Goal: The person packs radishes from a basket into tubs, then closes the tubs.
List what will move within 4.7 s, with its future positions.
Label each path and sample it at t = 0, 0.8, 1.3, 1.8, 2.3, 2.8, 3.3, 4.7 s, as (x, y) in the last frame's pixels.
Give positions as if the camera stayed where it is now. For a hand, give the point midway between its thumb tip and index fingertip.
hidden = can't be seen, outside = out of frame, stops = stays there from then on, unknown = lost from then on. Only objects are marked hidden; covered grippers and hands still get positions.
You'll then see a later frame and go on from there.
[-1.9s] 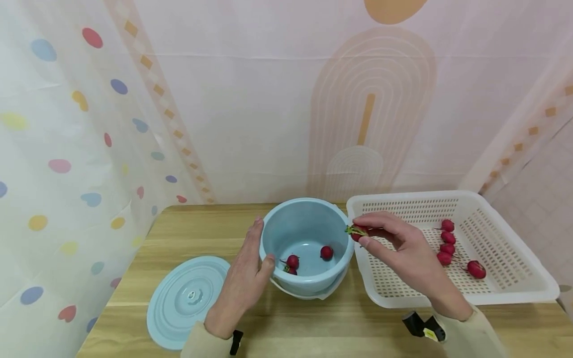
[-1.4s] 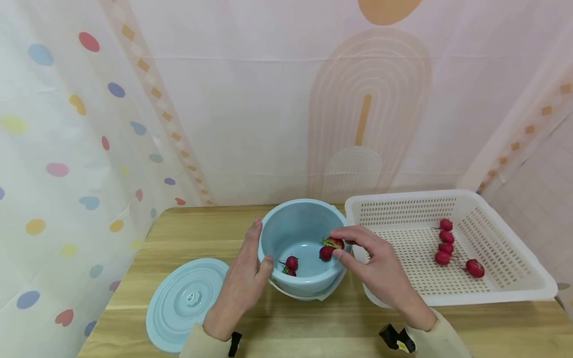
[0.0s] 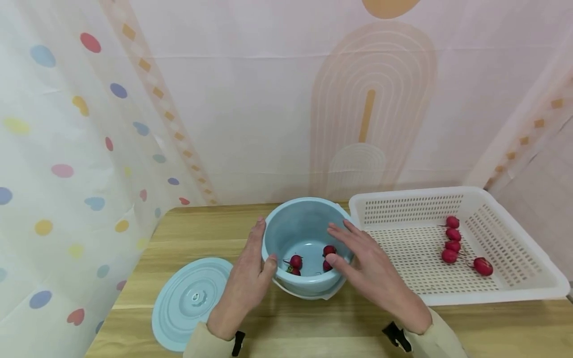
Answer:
red radish: (449, 256) (449, 256) (449, 256) (449, 256) (449, 256) (449, 256) (449, 256) (456, 271)
right hand: (314, 243) (359, 244) (399, 241) (423, 241) (432, 239) (430, 244) (430, 252) (436, 273)

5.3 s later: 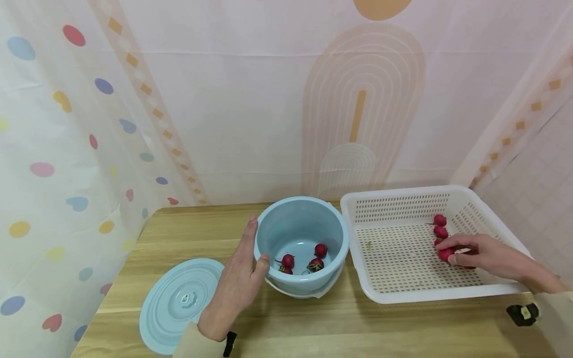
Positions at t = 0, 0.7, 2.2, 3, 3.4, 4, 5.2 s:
red radish: (446, 254) (451, 242) (379, 233) (317, 235) (312, 240) hidden hidden
right hand: (428, 253) (436, 237) (366, 234) (302, 238) (294, 244) (317, 254) (415, 200)

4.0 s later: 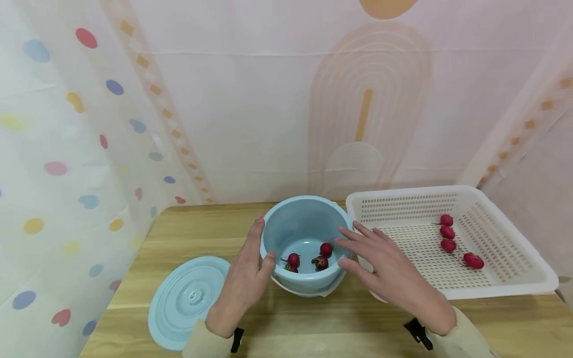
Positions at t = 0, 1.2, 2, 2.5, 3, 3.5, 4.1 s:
red radish with thin root: (446, 220) (446, 220) (446, 220) (446, 220) (446, 220) (422, 239) (416, 254)
right hand: (323, 253) (421, 200) (431, 200) (428, 207) (423, 213) (418, 217) (402, 232)

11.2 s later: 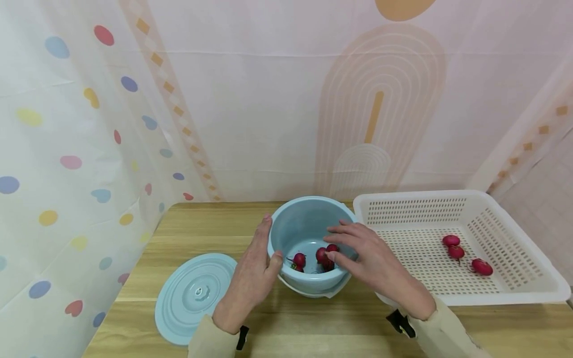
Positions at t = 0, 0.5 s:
right hand: (314, 248) (341, 245)

